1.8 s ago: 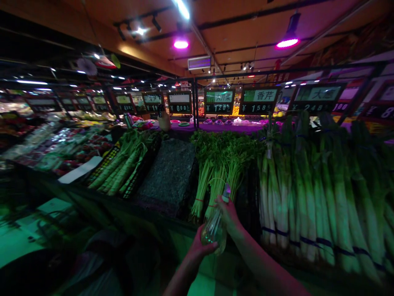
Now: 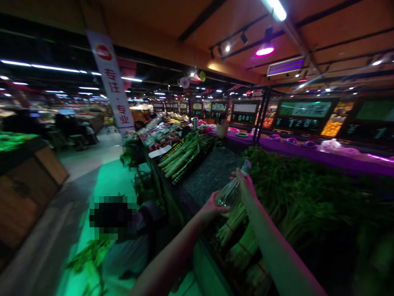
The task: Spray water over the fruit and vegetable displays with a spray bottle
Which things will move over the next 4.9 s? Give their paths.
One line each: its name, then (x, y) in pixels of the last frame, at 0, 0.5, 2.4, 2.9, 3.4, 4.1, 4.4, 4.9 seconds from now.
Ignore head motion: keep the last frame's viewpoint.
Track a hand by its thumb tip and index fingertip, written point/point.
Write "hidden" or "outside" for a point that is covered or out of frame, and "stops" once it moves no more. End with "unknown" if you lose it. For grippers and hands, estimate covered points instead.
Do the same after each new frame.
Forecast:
clear spray bottle: (230, 192) (213, 292) hidden hidden hidden hidden hidden hidden
left hand: (231, 209)/(223, 192) outside/(205, 285) unknown
right hand: (235, 167)/(237, 171) (222, 260)/(221, 259) unknown

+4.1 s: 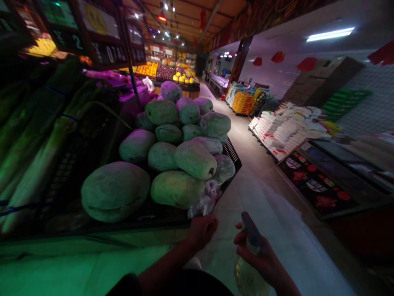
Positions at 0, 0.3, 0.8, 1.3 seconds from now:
clear spray bottle: (251, 263) (250, 216) (252, 169) (242, 156)
left hand: (216, 221)/(215, 227) (227, 218)/(226, 225) (243, 180)/(243, 185) (246, 174)/(236, 169)
right hand: (238, 244)/(235, 233) (241, 210)/(240, 204) (249, 176)/(241, 171) (232, 161)/(227, 159)

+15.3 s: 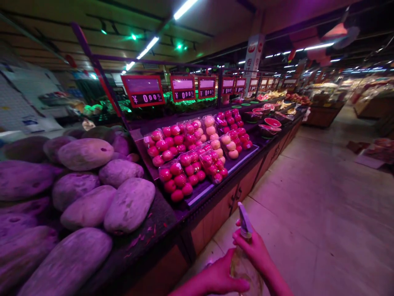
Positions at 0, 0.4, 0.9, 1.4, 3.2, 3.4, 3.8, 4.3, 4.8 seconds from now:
clear spray bottle: (246, 259) (261, 207) (229, 185) (204, 196) (194, 159) (209, 151) (231, 155) (240, 171) (275, 159)
left hand: outside/(246, 251) (267, 232)/(265, 216) (236, 194)/(231, 184) (212, 201)/(202, 200) (199, 167)/(186, 167) (213, 159)/(203, 154) (234, 165)/(227, 157) (247, 175)/(241, 176) (280, 162)/(272, 161)
right hand: (234, 232)/(235, 226) (254, 196)/(255, 197) (217, 178)/(219, 178) (198, 195)/(194, 187) (183, 151)/(182, 147) (200, 139)/(201, 139) (222, 146)/(221, 146) (232, 167)/(229, 164) (266, 150)/(265, 151)

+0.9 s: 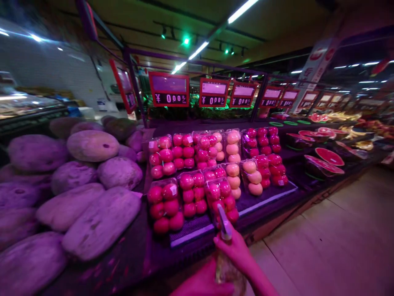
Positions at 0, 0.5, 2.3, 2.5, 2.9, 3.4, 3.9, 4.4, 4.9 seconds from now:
clear spray bottle: (229, 259) (187, 256) (191, 192) (217, 186) (248, 205) (257, 231) (328, 232) (322, 220) (294, 198)
left hand: (236, 295)/(236, 252) (196, 268)/(188, 251) (195, 206)/(182, 194) (218, 201)/(209, 184) (249, 224)/(241, 200) (268, 244)/(256, 234) (340, 245)/(319, 230) (341, 232)/(316, 220) (302, 203)/(285, 200)
right hand: (215, 237)/(218, 235) (172, 263)/(173, 241) (176, 179)/(179, 172) (207, 168)/(210, 166) (238, 186)/(237, 182) (245, 223)/(242, 213) (312, 209)/(310, 208) (303, 208)/(299, 204) (282, 190)/(280, 186)

